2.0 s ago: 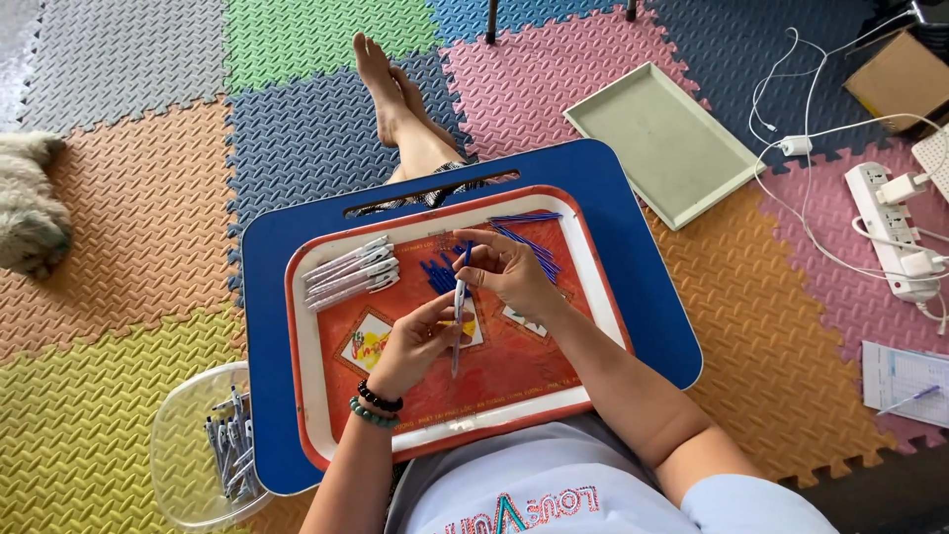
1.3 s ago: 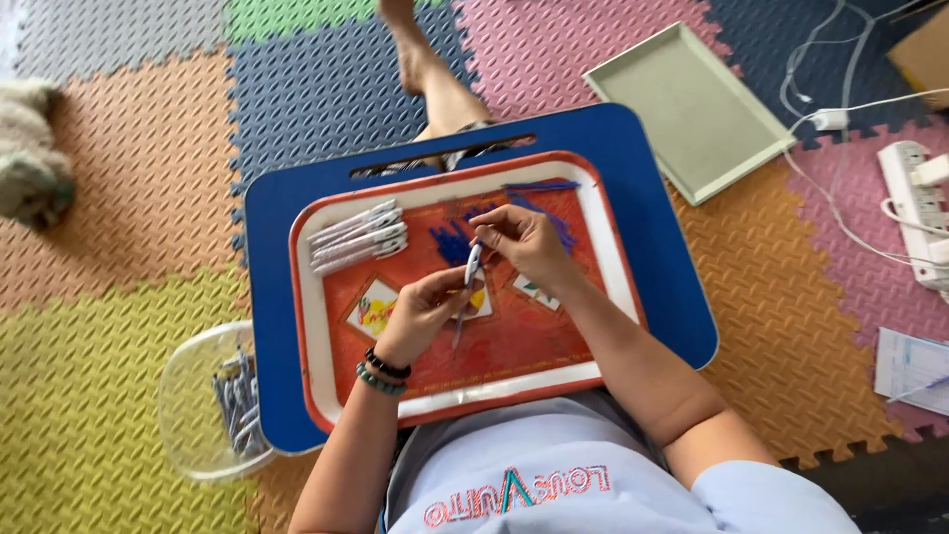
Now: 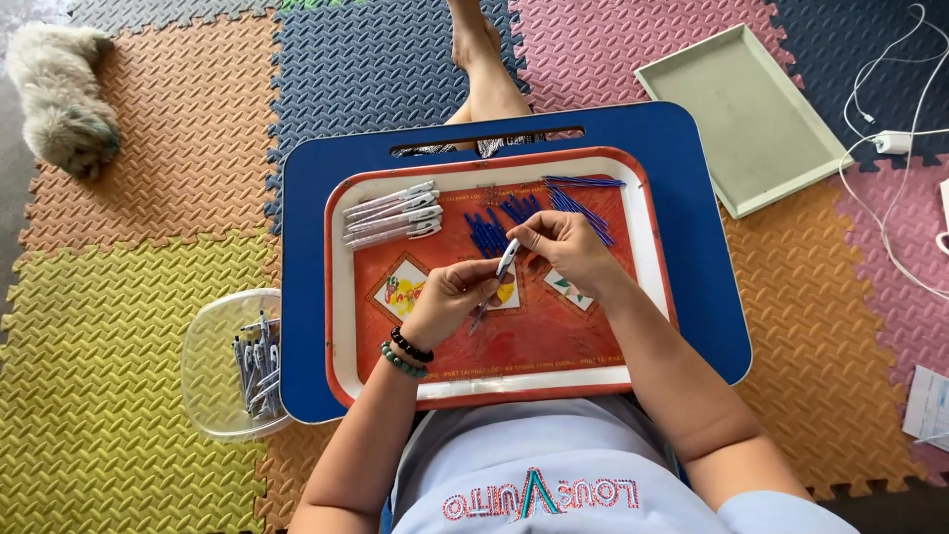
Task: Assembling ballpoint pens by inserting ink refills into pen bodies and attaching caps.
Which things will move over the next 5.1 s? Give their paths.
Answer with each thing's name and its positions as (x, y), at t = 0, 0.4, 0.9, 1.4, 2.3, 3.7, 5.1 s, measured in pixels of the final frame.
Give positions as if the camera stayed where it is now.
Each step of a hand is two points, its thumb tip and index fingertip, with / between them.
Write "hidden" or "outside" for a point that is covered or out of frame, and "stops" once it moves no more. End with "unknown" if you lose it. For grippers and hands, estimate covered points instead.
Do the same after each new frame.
white and clear pen barrel: (494, 280) (495, 274) (481, 274) (462, 257) (285, 262) hidden hidden
white and clear pen barrel: hidden hidden hidden hidden hidden (501, 279) (513, 302)
left hand: (496, 282)/(502, 259) (490, 278)/(498, 256) (481, 273)/(484, 245) (457, 256)/(458, 230) (288, 268)/(262, 232) (498, 267)/(488, 218) (518, 297)/(514, 241)
right hand: (517, 226)/(514, 238) (519, 224)/(519, 234) (702, 164)/(685, 140) (524, 188)/(521, 181) (544, 250)/(536, 244) (536, 263)/(533, 253) (533, 254)/(531, 241)

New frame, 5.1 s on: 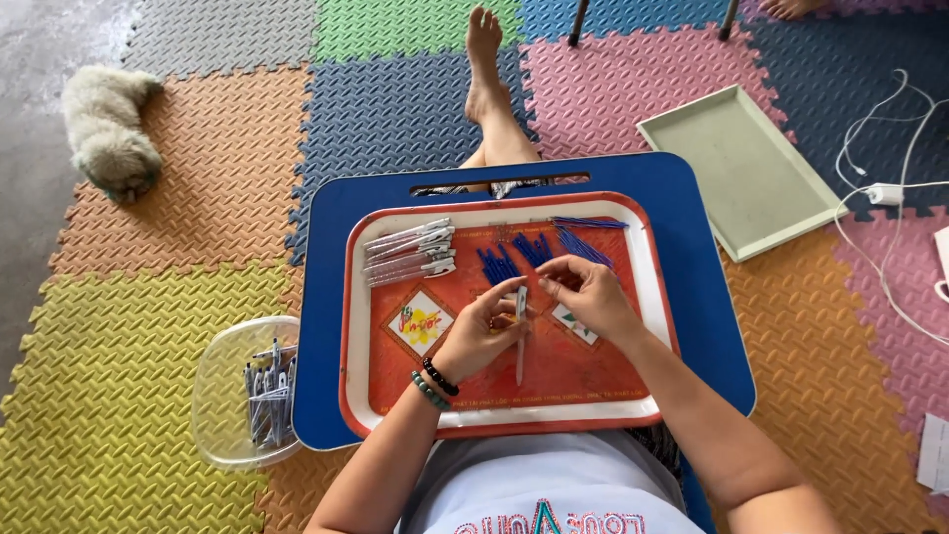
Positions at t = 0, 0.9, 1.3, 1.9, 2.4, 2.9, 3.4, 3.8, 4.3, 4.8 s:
white and clear pen barrel: (520, 332) (524, 331) (524, 331) (520, 332) (515, 324) (512, 317) (513, 319) (507, 318) (514, 320) (492, 299)
thin blue ink refill: hidden hidden hidden hidden (584, 254) (601, 245) (575, 254) (575, 252) (551, 237) hidden
left hand: (525, 328)/(522, 273) (530, 326)/(529, 280) (530, 326)/(533, 287) (525, 325)/(528, 287) (521, 316)/(520, 279) (515, 308)/(506, 258) (515, 310)/(508, 267) (515, 311)/(515, 278) (520, 323)/(518, 282) (489, 301)/(486, 269)
right hand: (540, 286)/(538, 274) (528, 283)/(534, 272) (528, 285)/(534, 279) (586, 263)/(588, 248) (596, 266)/(600, 263) (602, 248)/(611, 244) (591, 230)/(587, 222) (593, 220)/(603, 211) (565, 209)/(579, 194) (544, 229)/(541, 232)

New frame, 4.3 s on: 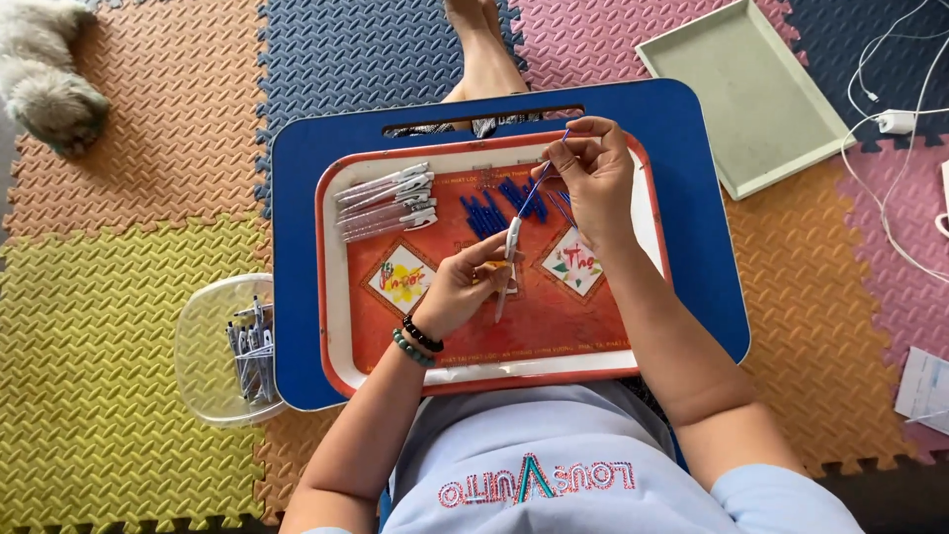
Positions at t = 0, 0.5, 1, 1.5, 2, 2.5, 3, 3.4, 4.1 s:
white and clear pen barrel: (506, 267) (482, 245) (473, 231) (481, 252) (484, 254) (483, 253) (485, 253) (487, 253) (299, 241)
short blue pen plunger: hidden hidden hidden (506, 198) (524, 209) (524, 207) hidden hidden hidden
left hand: (511, 270)/(509, 226) (479, 248)/(474, 214) (466, 234)/(458, 202) (483, 250)/(482, 220) (487, 258)/(499, 228) (487, 257)/(497, 236) (491, 255)/(497, 233) (489, 257)/(496, 238) (301, 248)/(296, 232)
right hand: (557, 143)/(574, 125) (535, 167)/(532, 171) (534, 206)/(539, 199) (519, 204)/(520, 196) (528, 200)/(530, 187) (529, 190)/(527, 201) (520, 208)/(514, 213) (517, 213)/(514, 224) (553, 158)/(551, 153)

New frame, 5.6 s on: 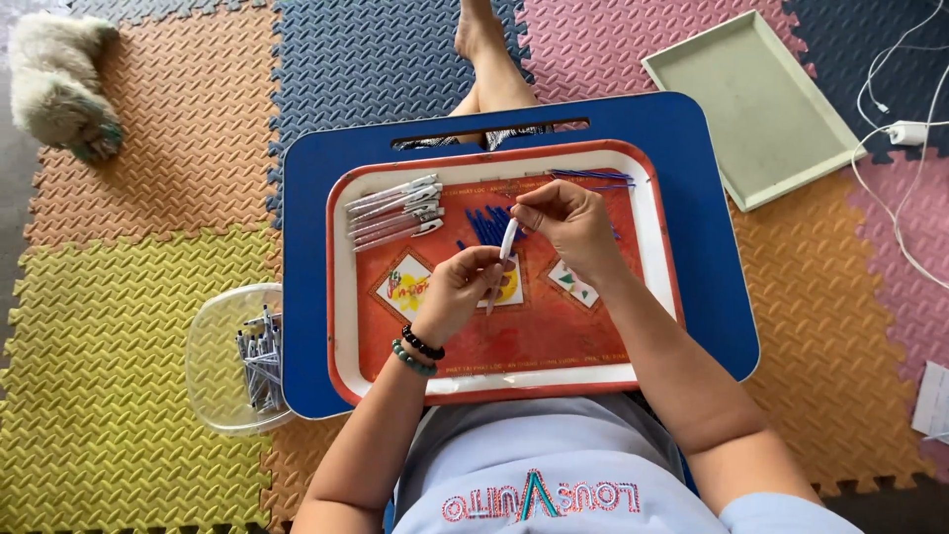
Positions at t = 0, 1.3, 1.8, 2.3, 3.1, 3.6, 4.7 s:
white and clear pen barrel: (501, 264) (487, 258) (492, 272) (477, 252) (485, 259) (488, 268) (493, 265)
thin blue ink refill: hidden (546, 226) (554, 206) hidden hidden hidden hidden
left hand: (498, 264)/(504, 253) (482, 259)/(489, 243) (491, 273)/(500, 258) (471, 255)/(478, 237) (479, 262)/(486, 246) (486, 272)/(494, 258) (489, 271)/(497, 256)
right hand: (515, 211)/(521, 203) (563, 232)/(565, 229) (561, 191)/(572, 166) (542, 220)/(544, 215) (538, 214)/(534, 213) (536, 210)/(538, 213) (545, 209)/(540, 207)

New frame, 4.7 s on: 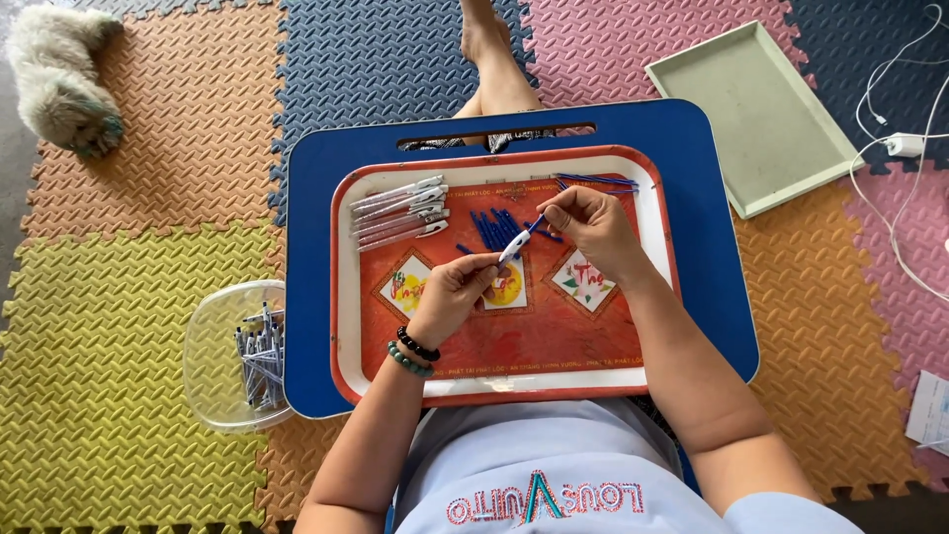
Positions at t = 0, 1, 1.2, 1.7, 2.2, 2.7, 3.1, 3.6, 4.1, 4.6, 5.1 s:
white and clear pen barrel: (494, 266) (489, 265) (487, 265) (495, 268) (344, 240) hidden hidden hidden hidden hidden hidden
white and clear pen barrel: hidden hidden hidden hidden (406, 232) (406, 232) (408, 228) (506, 257) (506, 264) (482, 250) (484, 253)
left hand: (490, 271)/(497, 256) (487, 267)/(495, 251) (486, 267)/(494, 252) (489, 268)/(497, 256) (341, 255)/(338, 234) (266, 312)/(254, 290) (407, 242)/(407, 225) (501, 262)/(507, 243) (503, 269)/(509, 252) (481, 250)/(482, 235) (484, 254)/(485, 241)
right hand: (547, 209)/(541, 208) (544, 208)/(538, 206) (533, 217)/(528, 216) (525, 226)/(517, 225) (582, 172)/(572, 168) (543, 171)/(544, 167) (542, 194)/(549, 189) (535, 197)/(540, 190) (525, 222)/(526, 219) (583, 211)/(586, 204) (592, 205)/(594, 200)

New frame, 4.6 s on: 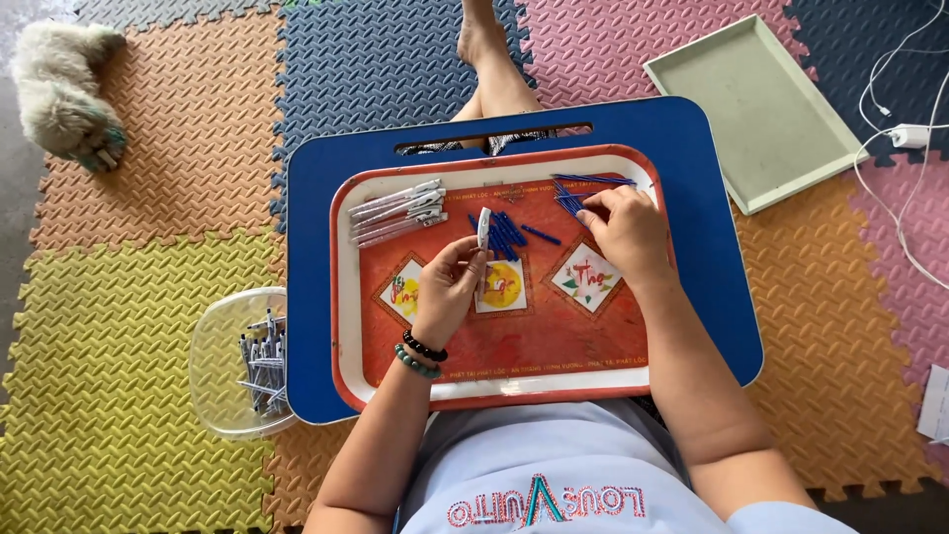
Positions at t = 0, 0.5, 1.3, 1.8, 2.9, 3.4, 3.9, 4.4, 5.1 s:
white and clear pen barrel: (482, 254) (484, 257) (488, 272) (477, 257) (489, 267) (490, 268) (492, 267) (496, 271) (499, 276)
thin blue ink refill: hidden (587, 205) (553, 208) hidden hidden hidden hidden hidden hidden
left hand: (480, 254)/(482, 239) (483, 258)/(485, 244) (489, 271)/(494, 259) (473, 256)/(474, 239) (489, 272)/(497, 249) (492, 270)/(501, 257) (491, 270)/(500, 257) (494, 273)/(503, 260) (497, 276)/(502, 262)
right hand: (583, 213)/(586, 205) (592, 206)/(593, 201) (545, 209)/(546, 210) (534, 230)/(537, 220) (538, 221)/(544, 203) (546, 220)/(542, 211) (536, 227)/(531, 222) (531, 239)/(526, 234) (532, 236)/(526, 235)

